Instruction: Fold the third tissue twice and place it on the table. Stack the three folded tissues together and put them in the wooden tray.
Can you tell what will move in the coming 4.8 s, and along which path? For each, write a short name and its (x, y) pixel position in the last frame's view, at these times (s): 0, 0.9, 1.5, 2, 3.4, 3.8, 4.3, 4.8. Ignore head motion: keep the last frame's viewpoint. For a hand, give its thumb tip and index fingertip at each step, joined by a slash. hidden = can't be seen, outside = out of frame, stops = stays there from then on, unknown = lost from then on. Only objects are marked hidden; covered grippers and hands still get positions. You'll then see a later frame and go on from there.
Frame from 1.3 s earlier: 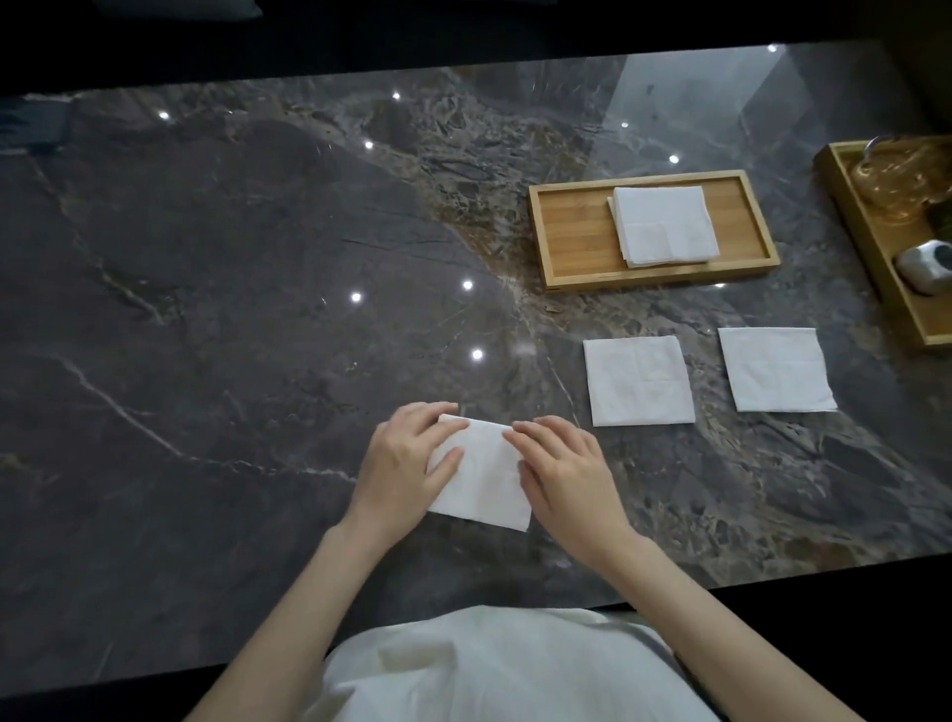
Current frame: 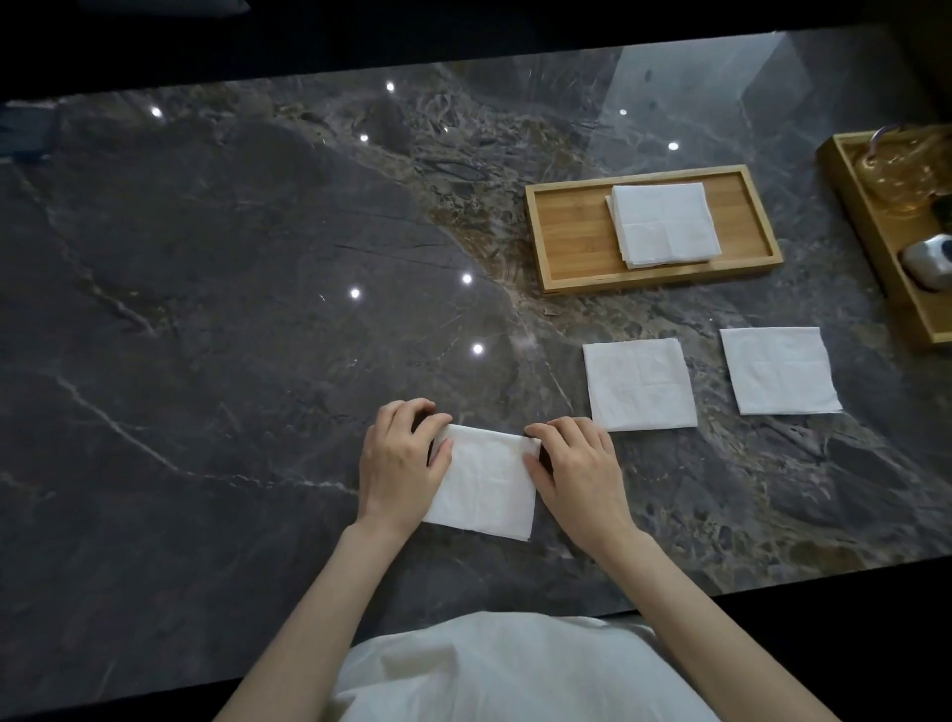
folded white tissue: (483, 481) (518, 446) (645, 391) (646, 384) (652, 383) (721, 363) (793, 366) (787, 371)
left hand: (441, 445)/(441, 423) (478, 407)/(481, 390) (595, 357)/(593, 348) (599, 351)/(596, 349) (603, 349)/(599, 350) (680, 335)/(671, 304) (750, 334)/(734, 315) (742, 330)/(726, 317)
right hand: (532, 459)/(534, 439) (566, 421)/(570, 395) (685, 356)/(684, 355) (681, 347)/(680, 336) (686, 341)/(686, 346) (749, 332)/(756, 320) (826, 338)/(832, 321) (818, 338)/(822, 328)

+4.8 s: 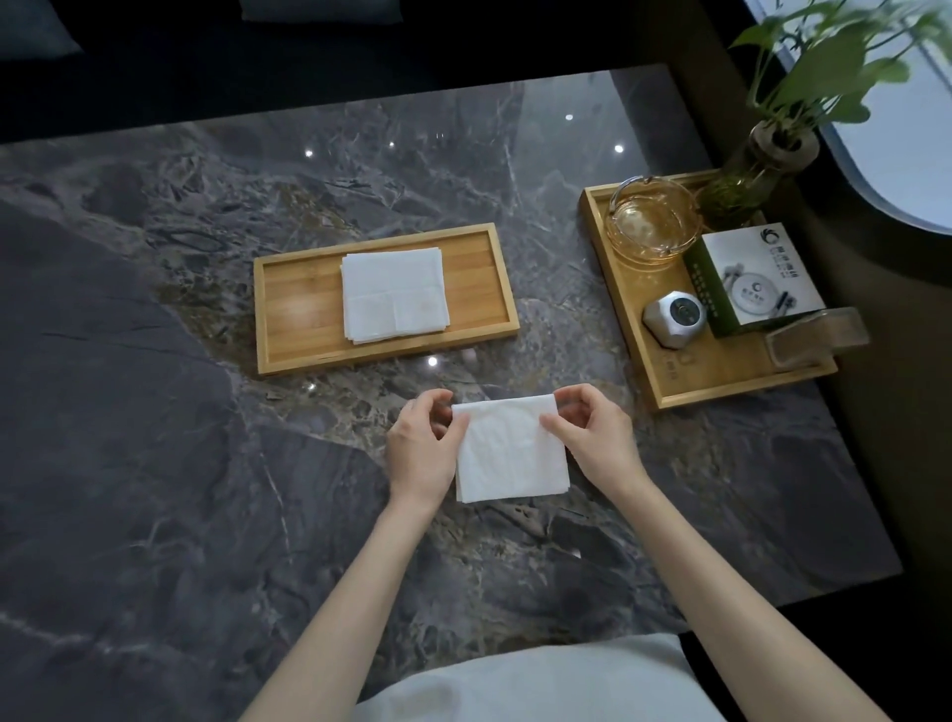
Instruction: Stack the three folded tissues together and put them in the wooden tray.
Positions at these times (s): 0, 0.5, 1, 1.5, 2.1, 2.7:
folded white tissue: (510, 448) (509, 450) (500, 438) (416, 335) (394, 291) (394, 287)
left hand: (461, 408)/(451, 393) (468, 418)/(455, 396) (461, 408)/(454, 400) (375, 307)/(375, 299) (354, 263)/(353, 257) (365, 272)/(351, 260)
right hand: (542, 411)/(553, 397) (540, 415)/(544, 397) (536, 400)/(540, 396) (461, 302)/(456, 307) (423, 261)/(432, 255) (436, 258)/(441, 248)

